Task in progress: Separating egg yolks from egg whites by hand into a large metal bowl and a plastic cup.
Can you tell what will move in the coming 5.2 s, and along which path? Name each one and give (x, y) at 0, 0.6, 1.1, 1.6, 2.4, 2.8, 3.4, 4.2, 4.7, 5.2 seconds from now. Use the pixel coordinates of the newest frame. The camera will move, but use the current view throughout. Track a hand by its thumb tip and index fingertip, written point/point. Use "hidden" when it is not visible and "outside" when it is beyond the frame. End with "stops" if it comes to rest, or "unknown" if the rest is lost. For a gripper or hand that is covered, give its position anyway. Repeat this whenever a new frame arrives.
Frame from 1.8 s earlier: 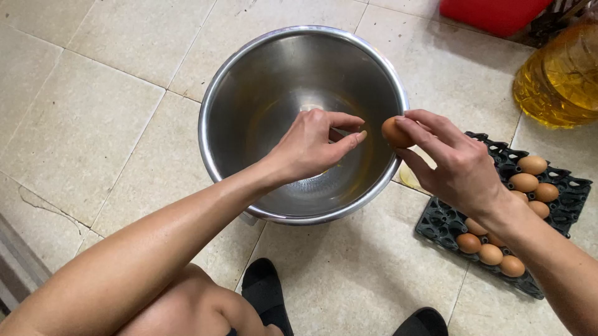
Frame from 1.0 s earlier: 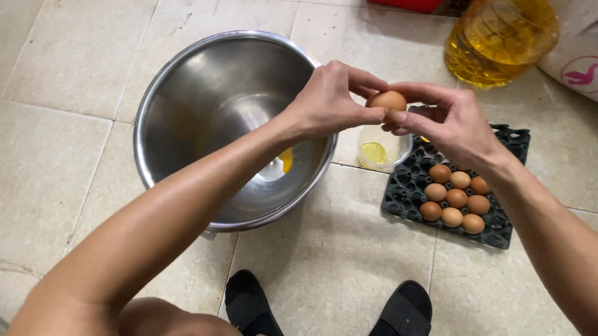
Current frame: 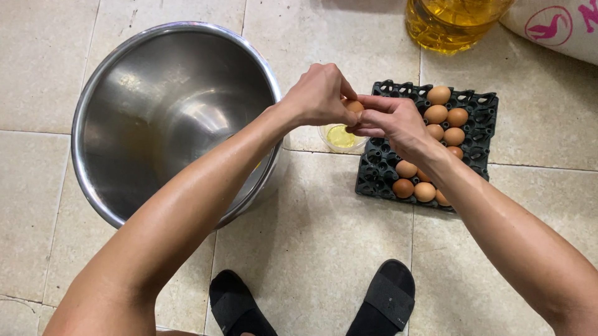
brown egg: (353, 109) (342, 116) (338, 113) (342, 108) (339, 104) (332, 103) (322, 103) (326, 105) (332, 102) (327, 101)
left hand: (356, 116)/(356, 97) (359, 107)/(353, 97) (354, 91)/(353, 77) (348, 94)/(346, 83) (333, 105)/(338, 97) (337, 104)/(343, 95) (332, 101)/(341, 91) (341, 101)/(342, 91) (344, 109)/(340, 101) (342, 108)/(339, 97)
right hand: (361, 113)/(352, 100) (362, 114)/(351, 103) (364, 116)/(354, 99) (368, 112)/(360, 96) (366, 110)/(361, 90) (360, 115)/(364, 86) (360, 112)/(362, 84) (367, 109)/(366, 91) (377, 103)/(373, 84) (379, 99)/(373, 82)

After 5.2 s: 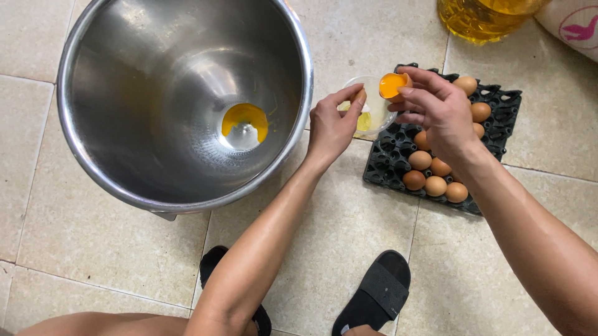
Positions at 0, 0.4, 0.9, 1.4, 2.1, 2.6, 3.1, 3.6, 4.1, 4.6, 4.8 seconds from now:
large steel mixing bowl: (185, 95) (185, 95) (185, 95) (185, 95) (185, 95) (185, 95) (185, 95) (185, 95) (185, 95) (133, 71) (117, 61)
brown egg: (394, 86) (212, 47) (185, 92) (155, 85) (306, 90) (388, 96) stops
light brown egg: (465, 85) (465, 85) (465, 85) (465, 85) (465, 85) (465, 85) (430, 87) (272, 79) (262, 82) (331, 67) (340, 76)
left hand: (364, 96)/(360, 84) (356, 99)/(353, 89) (339, 94)/(341, 86) (316, 82)/(325, 75) (317, 86)/(339, 85) (334, 99)/(344, 97) (330, 84)/(327, 66) (211, 72)/(209, 51) (232, 101)/(225, 67) (244, 118)/(247, 89) (271, 100)/(247, 60)
right hand: (408, 91)/(401, 71) (328, 24)/(300, 6) (225, 98)/(226, 94) (223, 92)/(219, 83) (344, 110)/(342, 77) (388, 102)/(398, 76) (420, 89)/(437, 78) (278, 100)/(268, 58) (271, 111)/(249, 70) (347, 53)/(328, 55) (354, 62)/(337, 61)

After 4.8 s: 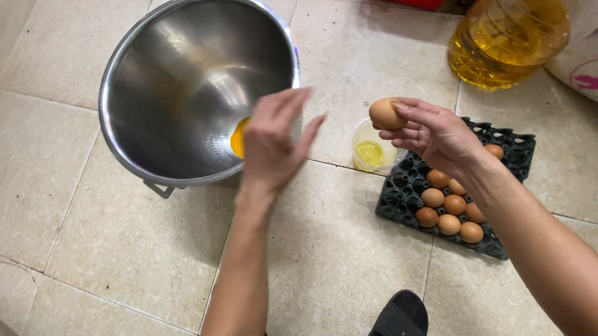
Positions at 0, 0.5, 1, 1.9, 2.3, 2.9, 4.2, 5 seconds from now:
light brown egg: (389, 114) (388, 124) (388, 128) (382, 128) (388, 127) (391, 126) (404, 122) (396, 125)
left hand: (326, 130)/(310, 95) (387, 133)/(385, 109) (393, 139)/(390, 113) (383, 127)/(376, 109) (373, 113)/(373, 101) (377, 129)/(381, 116) (372, 124)/(378, 107) (379, 124)/(382, 109)
right hand: (404, 102)/(387, 101) (401, 120)/(389, 117) (389, 137)/(384, 117) (396, 134)/(383, 120) (402, 130)/(385, 122) (403, 128)/(393, 118) (408, 130)/(413, 108) (408, 133)/(411, 114)

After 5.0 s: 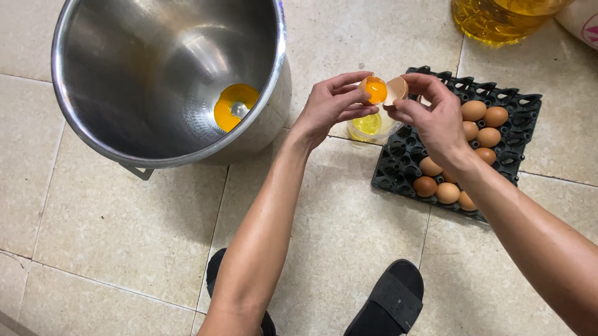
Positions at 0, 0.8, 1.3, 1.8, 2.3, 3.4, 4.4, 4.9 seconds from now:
light brown egg: (387, 91) (387, 89) (385, 92) (386, 90) (409, 85) (401, 85) (404, 99) (405, 93)
left hand: (367, 91)/(371, 74) (371, 92)/(371, 69) (372, 103)/(374, 80) (371, 91)/(376, 77) (364, 88)/(370, 73) (370, 76)/(381, 62) (225, 101)/(243, 92) (226, 86)/(227, 76)
right hand: (400, 99)/(403, 77) (406, 98)/(399, 80) (404, 99)/(398, 79) (396, 102)/(398, 75) (407, 100)/(415, 72) (409, 99)/(408, 75) (410, 107)/(404, 87) (399, 108)/(393, 77)

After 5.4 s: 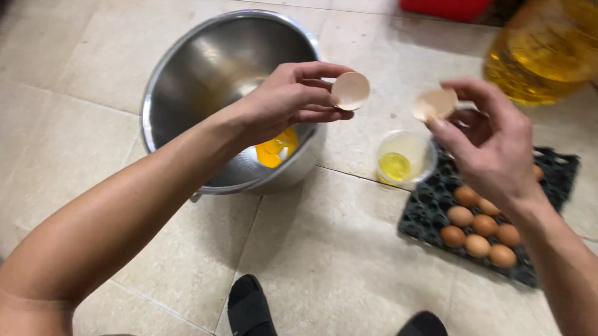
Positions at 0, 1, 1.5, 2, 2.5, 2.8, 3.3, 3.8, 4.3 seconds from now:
light brown egg: (435, 105) (453, 135) (455, 131) (456, 134) (460, 137) (469, 138) stops
darker brown egg: (536, 173) (536, 173) (536, 173) (536, 173) (536, 173) (531, 162) (536, 153) (71, 154) outside
left hand: (332, 98)/(350, 75) (348, 106)/(361, 93) (340, 106)/(352, 96) (342, 111)/(353, 102) (339, 110)/(349, 101) (330, 106)/(341, 97) (301, 95)/(311, 85) (294, 107)/(306, 96) (304, 124)/(316, 84)
right hand: (430, 132)/(438, 100) (454, 146)/(461, 126) (447, 145)/(459, 132) (449, 143)/(457, 132) (454, 146)/(464, 124) (527, 154)/(536, 148) (530, 145)/(548, 142) (323, 130)/(314, 97) (330, 118)/(325, 82)

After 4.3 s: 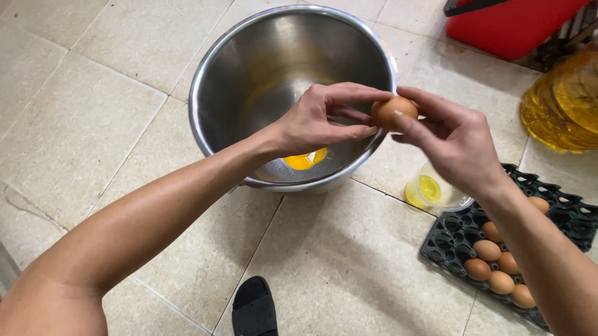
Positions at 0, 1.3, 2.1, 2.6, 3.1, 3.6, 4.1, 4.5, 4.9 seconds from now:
darker brown egg: (394, 113) (489, 166) (485, 169) (483, 170) (480, 170) (490, 169) (492, 164) (495, 161) (500, 161)
left hand: (369, 133)/(390, 96) (469, 171)/(462, 152) (467, 171)/(457, 155) (463, 160)/(456, 148) (461, 149)/(457, 139) (447, 146)/(440, 143) (445, 167)/(454, 150) (446, 162)/(458, 144) (443, 160)/(456, 144)
right hand: (393, 131)/(394, 96) (468, 168)/(459, 155) (468, 169)/(455, 157) (467, 175)/(456, 158) (466, 178)/(457, 159) (479, 176)/(473, 155) (482, 169)/(478, 148) (478, 171)/(481, 147) (487, 169)/(492, 146)

